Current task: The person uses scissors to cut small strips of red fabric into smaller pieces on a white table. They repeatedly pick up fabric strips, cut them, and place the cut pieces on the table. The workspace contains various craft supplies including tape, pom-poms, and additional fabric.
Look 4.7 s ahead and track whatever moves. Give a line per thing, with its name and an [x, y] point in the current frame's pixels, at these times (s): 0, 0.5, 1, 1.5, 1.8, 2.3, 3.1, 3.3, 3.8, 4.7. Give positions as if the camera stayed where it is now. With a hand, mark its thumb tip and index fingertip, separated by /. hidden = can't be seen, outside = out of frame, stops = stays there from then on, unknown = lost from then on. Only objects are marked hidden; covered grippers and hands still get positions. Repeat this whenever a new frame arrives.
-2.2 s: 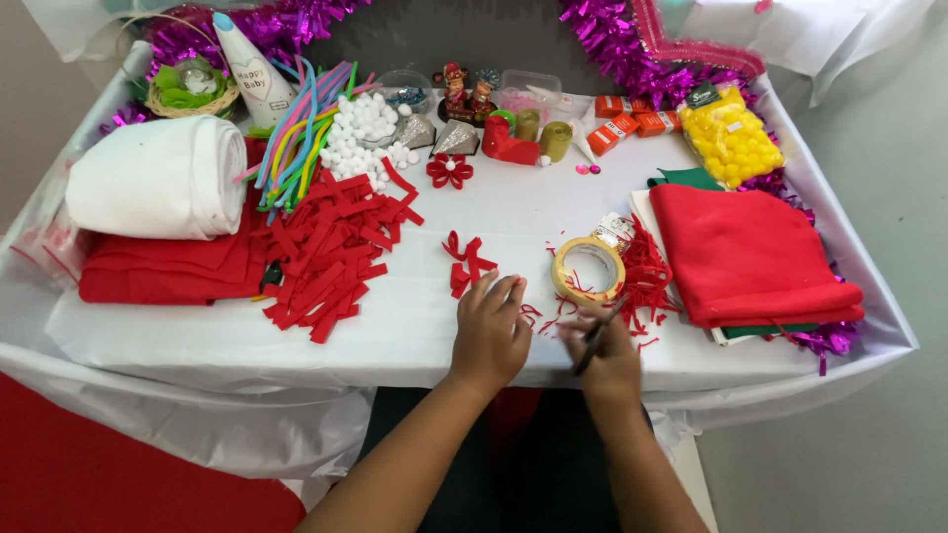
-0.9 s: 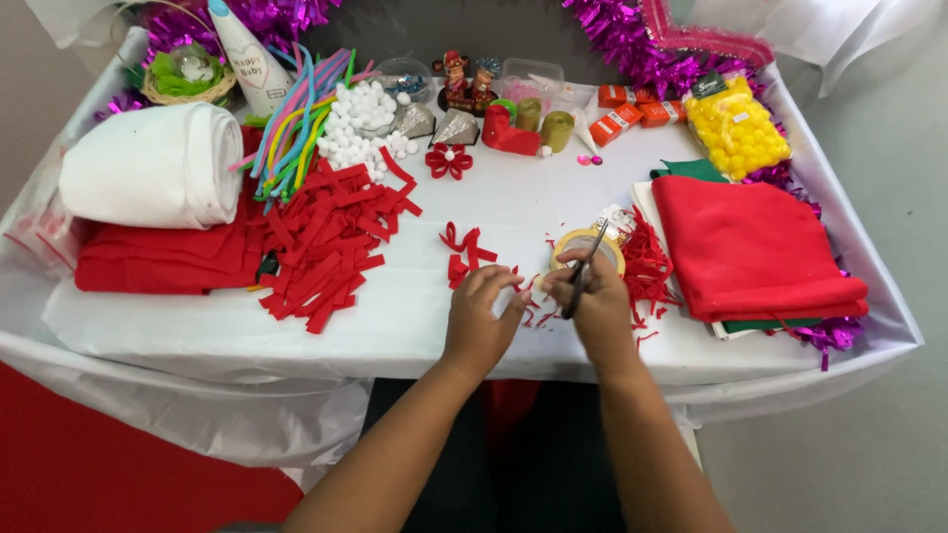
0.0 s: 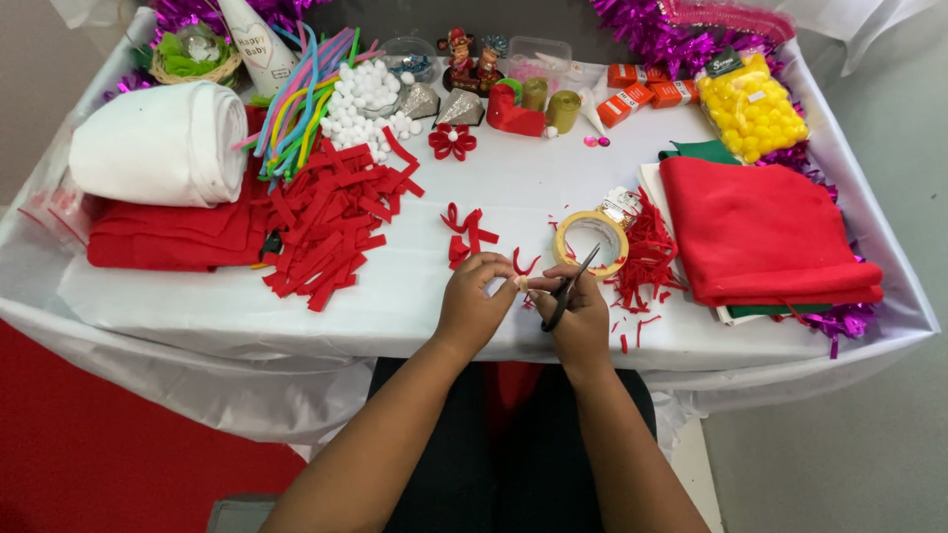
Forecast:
black-handled scissors: [567, 289] [553, 288] [563, 292] [544, 329] [521, 334] [522, 332] [526, 333] [526, 332] [527, 332] [534, 321]
small piece of beige tape: [521, 281] [501, 272] [505, 274] [502, 274] [507, 275] [508, 277] [514, 285] [514, 286] [514, 286] [505, 267]
left hand: [516, 278]/[516, 280] [492, 268]/[493, 269] [496, 269]/[497, 271] [492, 271]/[495, 272] [496, 273]/[498, 279] [496, 274]/[499, 281] [505, 279]/[507, 290] [506, 279]/[506, 290] [505, 280]/[507, 291] [497, 271]/[495, 268]
right hand: [528, 294]/[546, 276] [511, 296]/[530, 277] [530, 293]/[547, 275] [516, 345]/[537, 331] [494, 351]/[515, 350] [494, 342]/[508, 347] [495, 337]/[509, 342] [495, 335]/[509, 341] [497, 335]/[510, 340] [513, 325]/[510, 333]

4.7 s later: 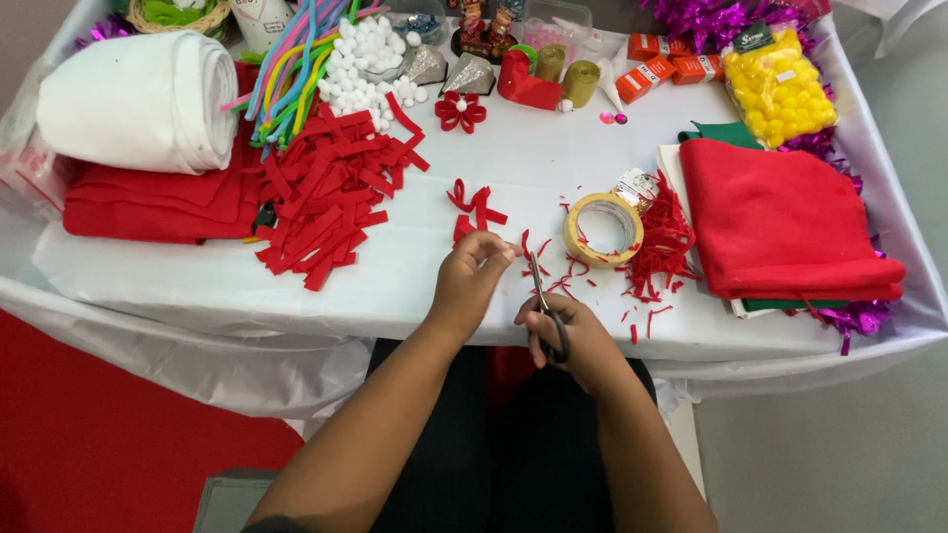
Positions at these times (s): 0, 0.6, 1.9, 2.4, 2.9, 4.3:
black-handled scissors: [545, 308] [537, 310] [613, 294] [639, 290] [627, 270] [652, 281]
small red felt strip: [530, 246] [530, 246] [530, 246] [530, 246] [530, 246] [545, 258]
small piece of beige tape: [517, 250] [502, 242] [517, 242] [530, 260] [516, 235] [526, 227]
left hand: [508, 254]/[506, 250] [514, 276]/[498, 241] [520, 266]/[509, 239] [527, 271]/[522, 247] [510, 251]/[509, 232] [536, 267]/[520, 225]
right hand: [523, 311]/[519, 319] [576, 291]/[519, 326] [626, 297]/[583, 284] [605, 277]/[630, 261] [612, 290]/[655, 243] [552, 268]/[545, 269]

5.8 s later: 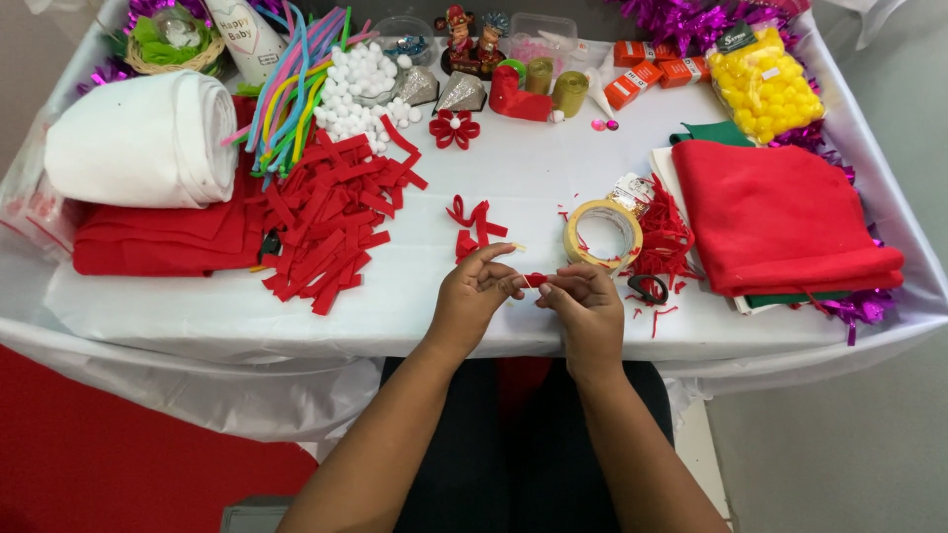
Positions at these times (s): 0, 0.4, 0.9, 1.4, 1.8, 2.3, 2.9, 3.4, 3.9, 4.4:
black-handled scissors: [631, 281] [631, 281] [631, 281] [631, 281] [607, 286] [604, 282] [577, 310] [557, 311] stops
small red felt strip: [536, 278] [537, 279] [536, 278] [520, 279] [521, 279] [517, 279] [520, 303] [531, 323] stops
small piece of beige tape: [518, 247] [521, 246] [523, 246] [507, 238] [507, 236] [510, 237] [516, 236] [539, 253] stops
left hand: [524, 278]/[513, 245] [526, 281]/[515, 246] [531, 284]/[516, 245] [520, 273]/[503, 238] [519, 272]/[501, 235] [515, 272]/[502, 237] [517, 294]/[510, 238] [530, 319]/[531, 255] stops
right hand: [542, 285]/[556, 272] [548, 281]/[563, 265] [540, 287]/[560, 266] [571, 293]/[582, 274] [585, 305]/[630, 274] [579, 312]/[619, 276] [568, 312]/[578, 276] [542, 322]/[547, 290] stops

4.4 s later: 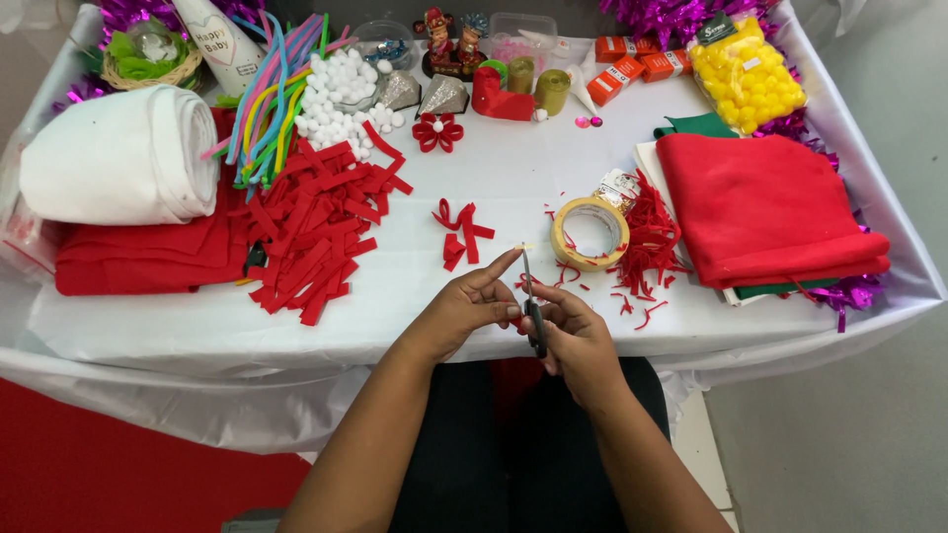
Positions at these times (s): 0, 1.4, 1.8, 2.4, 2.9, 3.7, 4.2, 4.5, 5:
black-handled scissors: [533, 306] [527, 311] [537, 310] [543, 305] [521, 323] [520, 316] [524, 314] stops
small red felt strip: [517, 321] [515, 319] [509, 317] [498, 272] [487, 263] [490, 268] stops
small piece of beige tape: [521, 249] [516, 255] [513, 255] [464, 222] [454, 228] [472, 240] [482, 245] stops
left hand: [518, 312]/[514, 249] [513, 309]/[514, 255] [507, 307]/[512, 255] [491, 267]/[462, 225] [480, 264]/[447, 230] [490, 270]/[470, 240] [494, 271]/[482, 244] stops
right hand: [523, 322]/[527, 287] [523, 329]/[520, 297] [555, 309]/[528, 328] [529, 326]/[533, 289] [518, 338]/[504, 320] [527, 313]/[504, 310] [530, 309]/[512, 310] [534, 308]/[516, 309] [522, 319]/[512, 311]

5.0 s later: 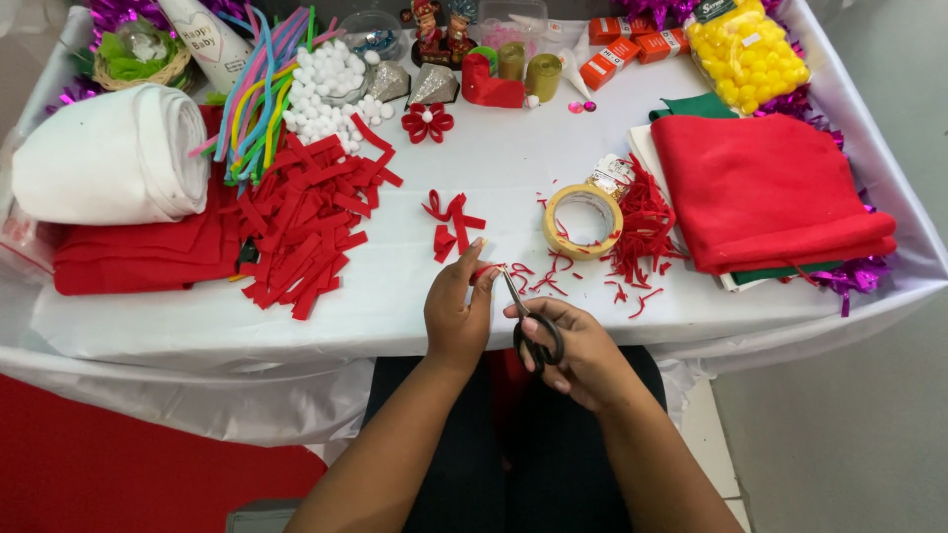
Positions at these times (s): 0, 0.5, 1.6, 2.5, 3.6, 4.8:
black-handled scissors: [526, 317] [526, 306] [519, 304] [515, 304] [553, 277] [558, 277]
small red felt strip: [489, 269] [491, 262] [487, 259] [485, 261] [505, 283] [509, 287]
small piece of beige tape: [480, 240] [455, 224] [455, 223] [456, 223] [494, 234] [502, 238]
left hand: [495, 271]/[479, 241] [485, 263]/[449, 224] [487, 261]/[452, 225] [488, 262]/[452, 223] [516, 288]/[488, 235] [516, 293]/[499, 238]
right hand: [521, 318]/[512, 310] [511, 326]/[517, 288] [505, 326]/[514, 291] [503, 324]/[513, 289] [526, 290]/[550, 254] [528, 292]/[556, 259]

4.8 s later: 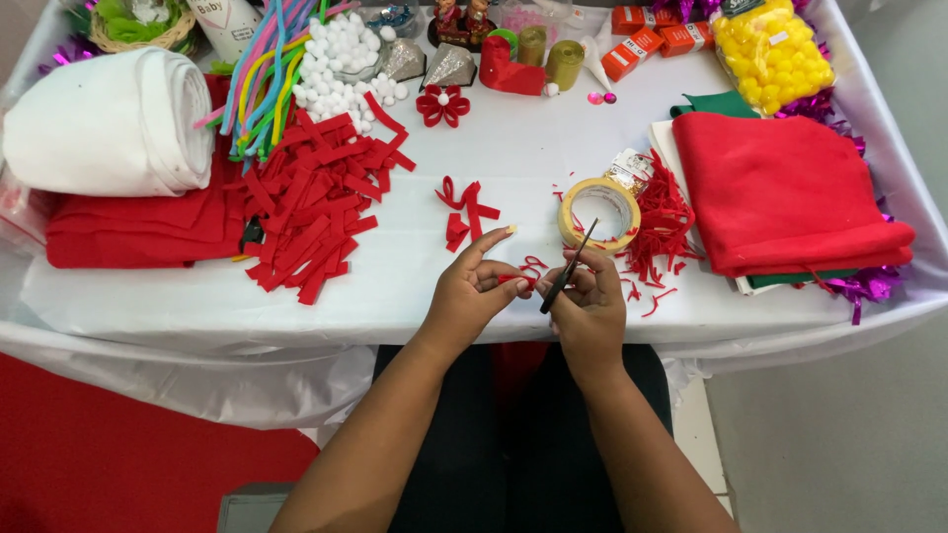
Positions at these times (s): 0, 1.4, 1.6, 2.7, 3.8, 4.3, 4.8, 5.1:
black-handled scissors: [567, 271] [564, 281] [564, 281] [554, 281] [564, 284] [564, 285] [556, 283] [547, 287]
small red felt strip: [517, 278] [518, 278] [518, 278] [512, 277] [516, 279] [509, 269] [496, 260] [500, 263]
left hand: [524, 285]/[508, 228] [532, 284]/[513, 228] [531, 285]/[513, 228] [525, 285]/[510, 226] [512, 273]/[508, 222] [519, 279]/[502, 223] [503, 267]/[506, 231] [498, 262]/[498, 229]
right hand: [536, 285]/[567, 253] [537, 287]/[569, 264] [534, 289]/[566, 264] [528, 302]/[552, 267] [533, 299]/[558, 269] [534, 298]/[557, 270] [534, 300]/[549, 264] [527, 308]/[547, 264]

